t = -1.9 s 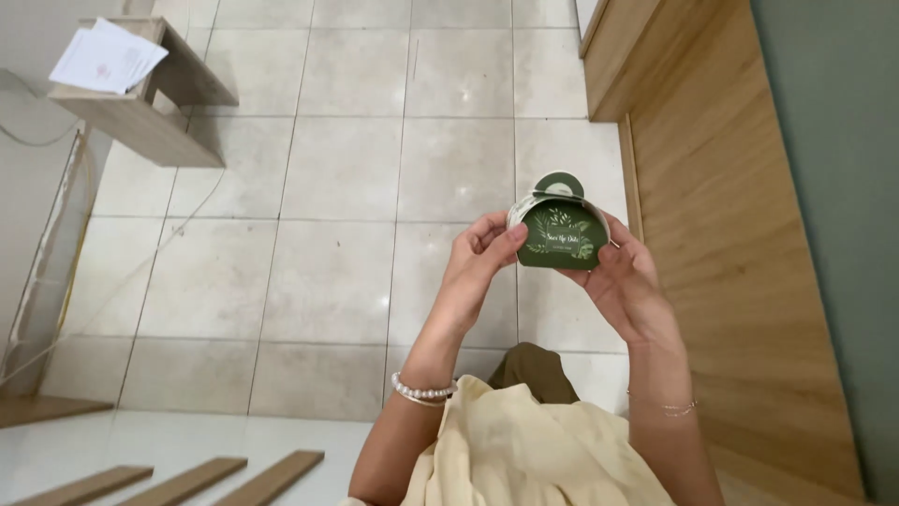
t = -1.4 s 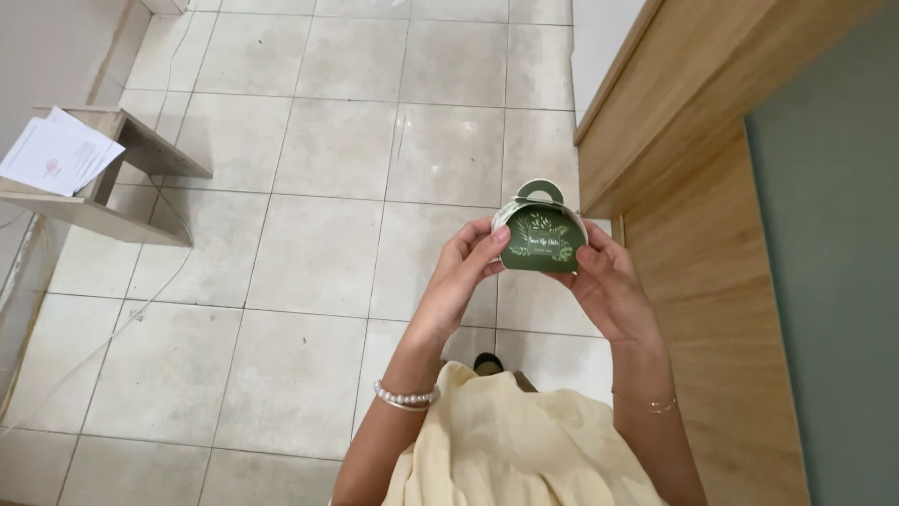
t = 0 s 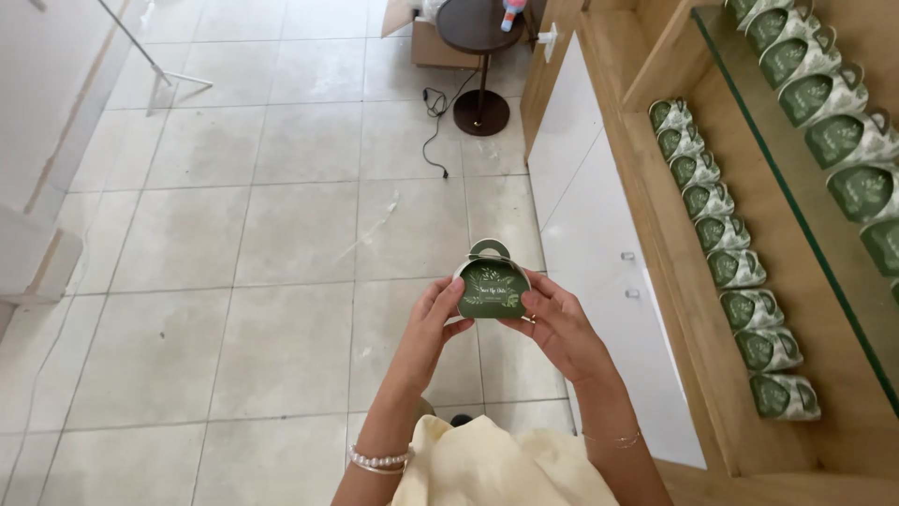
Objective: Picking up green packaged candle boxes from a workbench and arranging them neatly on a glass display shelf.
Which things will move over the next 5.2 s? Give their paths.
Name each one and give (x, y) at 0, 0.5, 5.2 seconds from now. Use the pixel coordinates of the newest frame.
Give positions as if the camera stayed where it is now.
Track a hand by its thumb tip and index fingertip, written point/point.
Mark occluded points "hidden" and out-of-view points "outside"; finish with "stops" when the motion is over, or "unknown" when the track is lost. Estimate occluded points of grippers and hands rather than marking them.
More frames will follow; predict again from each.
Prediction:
green candle box: (492, 285) (521, 79) hidden
left hand: (457, 285)/(471, 280) (492, 59)/(504, 75) outside
right hand: (531, 293)/(510, 273) (544, 86)/(541, 83) outside

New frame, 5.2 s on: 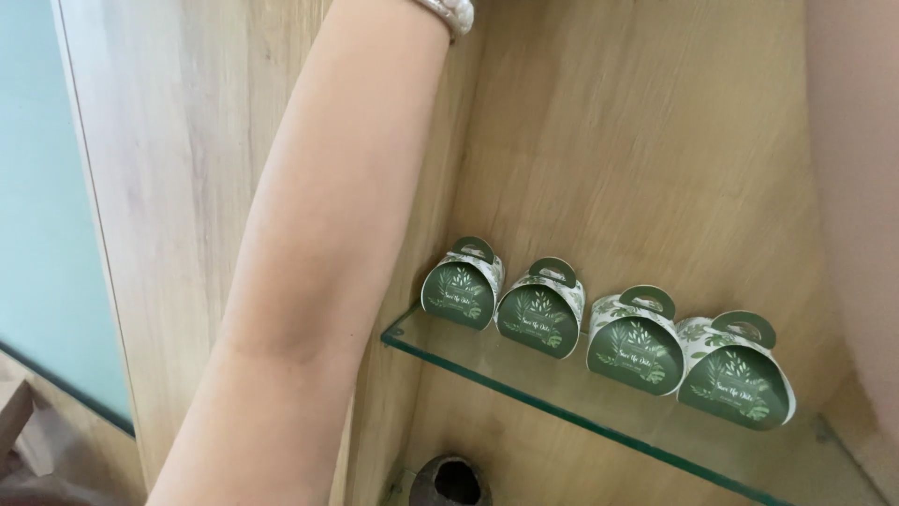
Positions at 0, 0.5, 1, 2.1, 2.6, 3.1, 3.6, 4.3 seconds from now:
left hand: (376, 92)/(356, 117) (702, 181)/(651, 213) outside unknown

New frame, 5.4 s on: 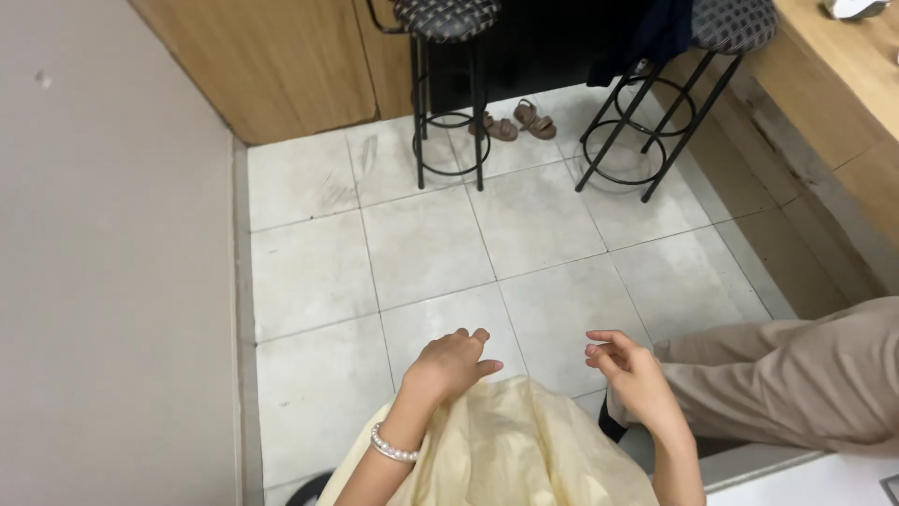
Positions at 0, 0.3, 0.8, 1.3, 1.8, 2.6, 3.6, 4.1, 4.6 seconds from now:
left hand: (494, 364)/(474, 342) (516, 251)/(500, 238) (599, 116)/(588, 110) (776, 53)/(771, 50) outside outside outside outside outside
right hand: (590, 348)/(587, 334) (619, 262)/(619, 254) (692, 171)/(693, 171) (841, 120)/(840, 124) outside outside outside outside outside

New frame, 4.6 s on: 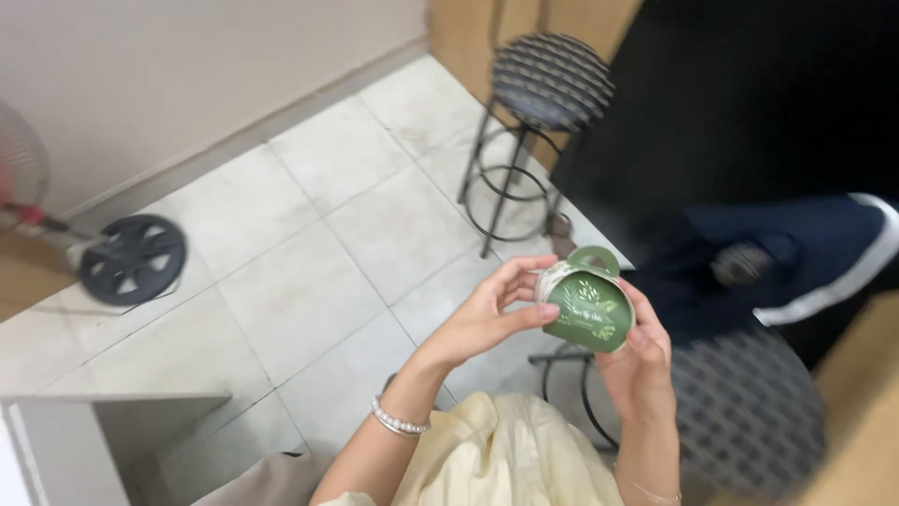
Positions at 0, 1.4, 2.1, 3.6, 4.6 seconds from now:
green candle box: (586, 305) outside outside hidden hidden
left hand: (552, 315)/(554, 258) outside outside outside unknown
right hand: (632, 330)/(612, 280) outside outside outside unknown

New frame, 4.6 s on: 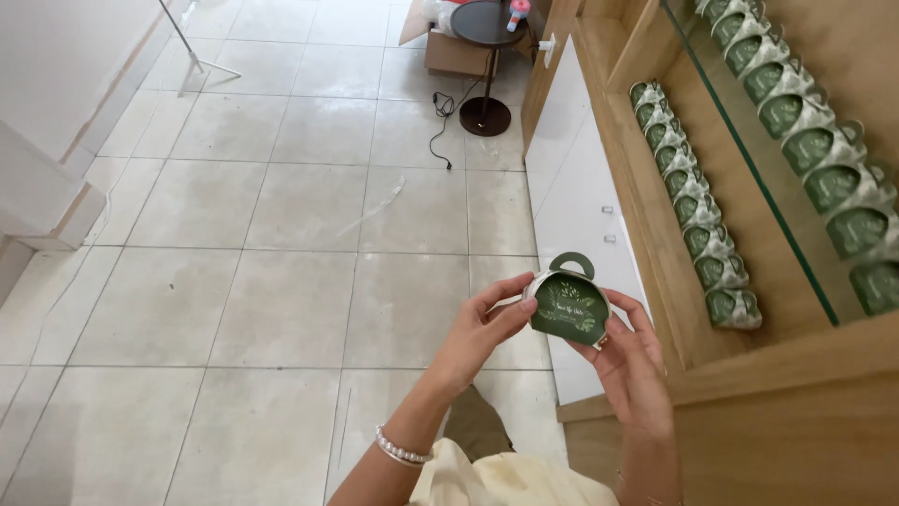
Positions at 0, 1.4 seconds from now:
green candle box: (569, 304) outside
left hand: (531, 305)/(533, 276) outside
right hand: (612, 316)/(600, 292) outside

